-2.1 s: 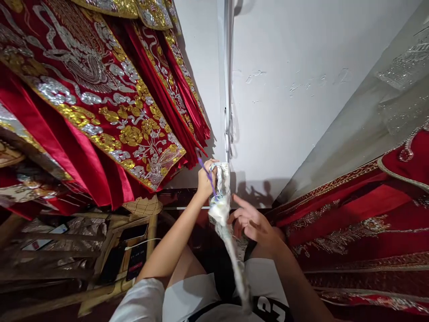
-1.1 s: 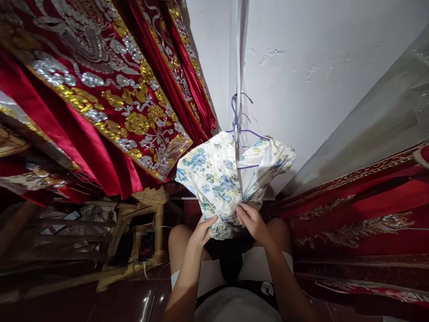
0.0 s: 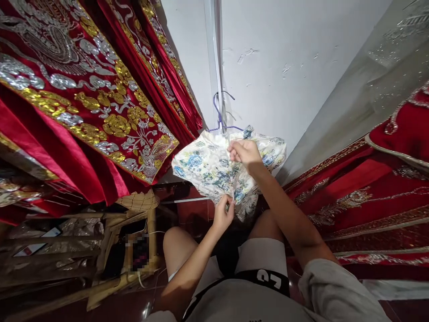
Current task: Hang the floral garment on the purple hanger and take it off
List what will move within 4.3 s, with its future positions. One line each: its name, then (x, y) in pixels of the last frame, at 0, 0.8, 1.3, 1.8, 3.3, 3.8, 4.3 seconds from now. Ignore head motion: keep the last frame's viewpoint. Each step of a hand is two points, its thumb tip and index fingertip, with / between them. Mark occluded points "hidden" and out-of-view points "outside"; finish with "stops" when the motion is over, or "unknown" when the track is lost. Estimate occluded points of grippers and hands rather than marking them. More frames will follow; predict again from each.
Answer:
white and blue floral garment: (225, 172) (218, 167) (228, 185) (231, 212) (236, 179) (235, 181) (222, 173)
purple wire hanger: (222, 131) (222, 131) (222, 131) (222, 131) (222, 131) (219, 136) (192, 132)
left hand: (235, 202)/(233, 206) (171, 139)/(173, 143) (203, 187)/(203, 191) (228, 184)/(228, 180) (189, 149)/(191, 144) (188, 145)/(190, 144) (184, 141)/(181, 151)
right hand: (231, 144)/(230, 154) (229, 165)/(236, 175) (234, 193)/(236, 203) (232, 193)/(218, 197) (272, 145)/(273, 145) unknown

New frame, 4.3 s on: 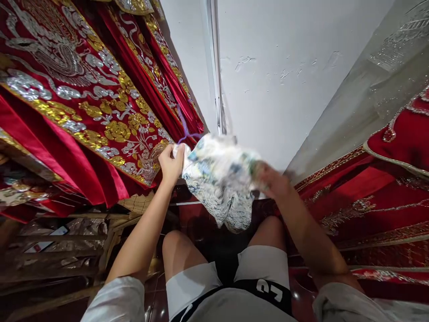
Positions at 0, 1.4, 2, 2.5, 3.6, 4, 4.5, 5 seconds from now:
white and blue floral garment: (220, 177) (221, 180) (208, 168) (199, 183) (210, 179) (223, 172) (229, 172) (220, 177)
purple wire hanger: (188, 137) (245, 135) (228, 125) (214, 139) (217, 141) stops
left hand: (182, 146)/(180, 155) (184, 175)/(203, 174) (194, 197)/(197, 194) unknown

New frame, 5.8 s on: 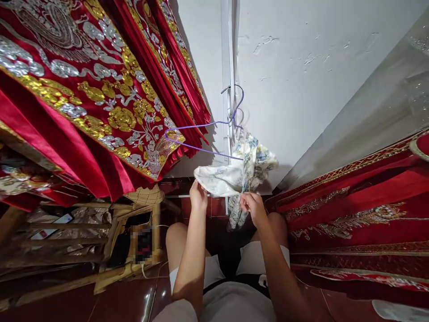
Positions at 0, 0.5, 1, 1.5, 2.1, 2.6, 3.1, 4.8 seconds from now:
white and blue floral garment: (240, 174) (236, 209) (231, 190) (232, 183) (235, 185) (248, 183) (246, 177) (219, 179)
purple wire hanger: (221, 138) (221, 138) (221, 138) (221, 138) (245, 141) (235, 136) (234, 133) (229, 137)
left hand: (197, 178)/(198, 178) (236, 187)/(239, 188) (214, 207)/(211, 211) (195, 166)/(190, 169) (200, 151)/(203, 146) (200, 137)/(199, 136) (201, 141)/(201, 137) (196, 203)/(202, 195)
right hand: (241, 195)/(243, 206) (242, 175)/(223, 187) (236, 152)/(236, 149) (262, 158)/(267, 161) (261, 167)/(260, 168) (286, 157)/(286, 156) (296, 151)/(274, 155) (226, 207)/(228, 216)

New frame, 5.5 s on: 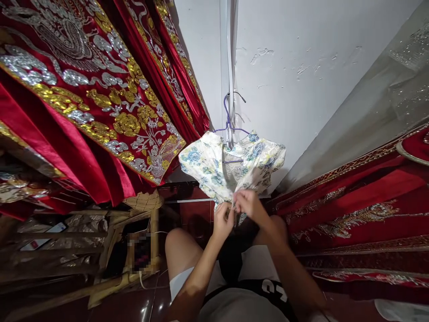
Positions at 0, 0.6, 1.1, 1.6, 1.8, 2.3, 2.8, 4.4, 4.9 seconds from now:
white and blue floral garment: (230, 168) (238, 178) (227, 169) (240, 180) (238, 196) (229, 208) (219, 196) (240, 181) (200, 222)
purple wire hanger: (229, 140) (229, 140) (229, 140) (229, 140) (229, 140) (229, 140) (229, 140) (230, 128) (173, 175)
left hand: (233, 209)/(233, 214) (230, 154)/(233, 148) (171, 156)/(176, 161) (216, 177)/(215, 182) (219, 175)/(220, 183) (222, 196)/(222, 195) (194, 189)/(189, 194) (194, 142)/(195, 144) (193, 140)/(209, 155)
right hand: (232, 190)/(235, 200) (235, 145)/(236, 157) (233, 179)/(236, 190) (241, 199)/(245, 209) (243, 188)/(239, 194) (227, 187)/(225, 187) (243, 159)/(246, 163) (297, 139)/(277, 136) (234, 195)/(227, 166)

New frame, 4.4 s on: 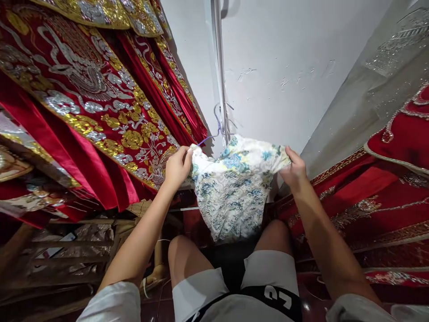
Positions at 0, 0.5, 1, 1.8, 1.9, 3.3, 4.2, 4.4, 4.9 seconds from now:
white and blue floral garment: (235, 186) (198, 227) (221, 185) (221, 182) (220, 182) (222, 177) (226, 172) (232, 193) (233, 215)
purple wire hanger: (216, 140) (169, 182) (240, 145) (224, 147) stops
left hand: (191, 153)/(193, 154) (190, 151)/(205, 163) (200, 176)/(210, 169) (219, 208)/(214, 200) (215, 208)/(208, 201) (214, 149)/(214, 154) unknown
right hand: (283, 145)/(267, 143) (229, 199)/(221, 172) (262, 171)/(266, 148) (230, 209)/(232, 220) (230, 208)/(232, 219) (230, 166)/(229, 176) (230, 193)/(233, 202) (240, 203)/(245, 214) (226, 198)/(231, 206)

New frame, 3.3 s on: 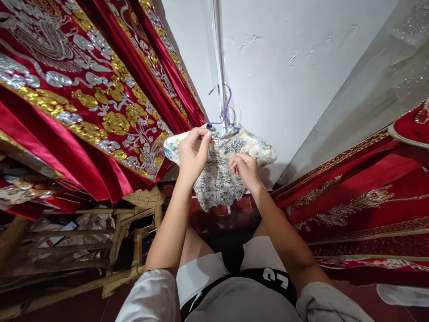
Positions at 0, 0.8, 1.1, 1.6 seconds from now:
white and blue floral garment: (221, 165) (226, 160) (232, 182) (234, 205)
right hand: (230, 154)/(230, 164) (231, 182)/(233, 191) (241, 192)/(245, 202) (226, 187)/(231, 196)

